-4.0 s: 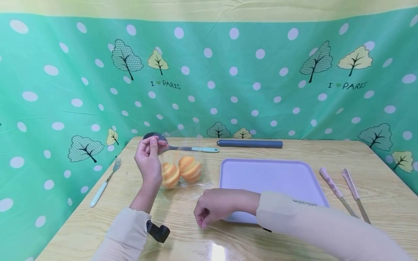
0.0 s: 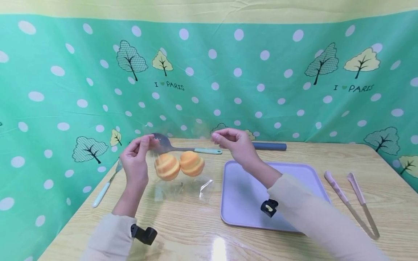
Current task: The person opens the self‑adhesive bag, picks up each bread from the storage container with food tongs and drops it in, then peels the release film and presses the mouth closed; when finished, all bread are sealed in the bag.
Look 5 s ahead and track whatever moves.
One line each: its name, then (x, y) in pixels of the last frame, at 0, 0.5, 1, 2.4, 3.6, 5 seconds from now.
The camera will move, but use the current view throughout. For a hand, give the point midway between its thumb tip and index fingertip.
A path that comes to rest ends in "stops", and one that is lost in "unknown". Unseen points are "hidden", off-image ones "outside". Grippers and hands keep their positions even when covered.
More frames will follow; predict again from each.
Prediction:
clear plastic bag with two bread rolls: (183, 162) (186, 162) (190, 172) stops
left hand: (146, 137) (145, 134) (152, 147) (155, 146) (150, 150) (158, 148)
right hand: (210, 136) (220, 135) (220, 148) (221, 149) (220, 151) (218, 151)

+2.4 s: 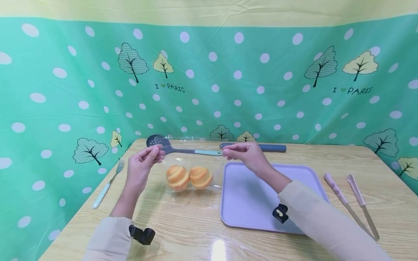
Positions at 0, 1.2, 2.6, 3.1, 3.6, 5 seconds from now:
right hand: (222, 151) (220, 153) (219, 153) (219, 153) (217, 150) (166, 163)

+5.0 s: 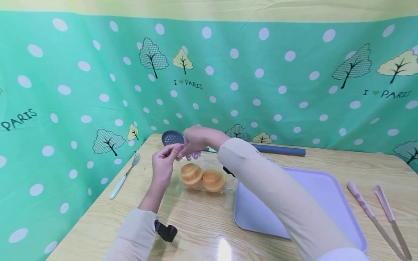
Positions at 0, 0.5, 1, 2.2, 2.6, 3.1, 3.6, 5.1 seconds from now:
clear plastic bag with two bread rolls: (203, 177) (204, 178) (204, 177) (202, 176) (201, 176) (201, 175) (203, 175) (202, 187)
left hand: (179, 146) (179, 146) (179, 146) (171, 146) (171, 146) (170, 150) (170, 147) (182, 156)
right hand: (182, 160) (197, 164) (213, 170) (240, 171) (234, 165) (233, 162) (234, 157) (233, 164)

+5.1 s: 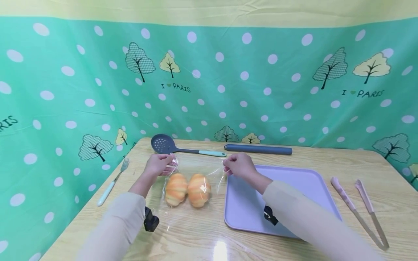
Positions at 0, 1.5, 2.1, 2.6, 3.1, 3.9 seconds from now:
right hand: (222, 165) (222, 164) (208, 192) (212, 197) (214, 186) (273, 164)

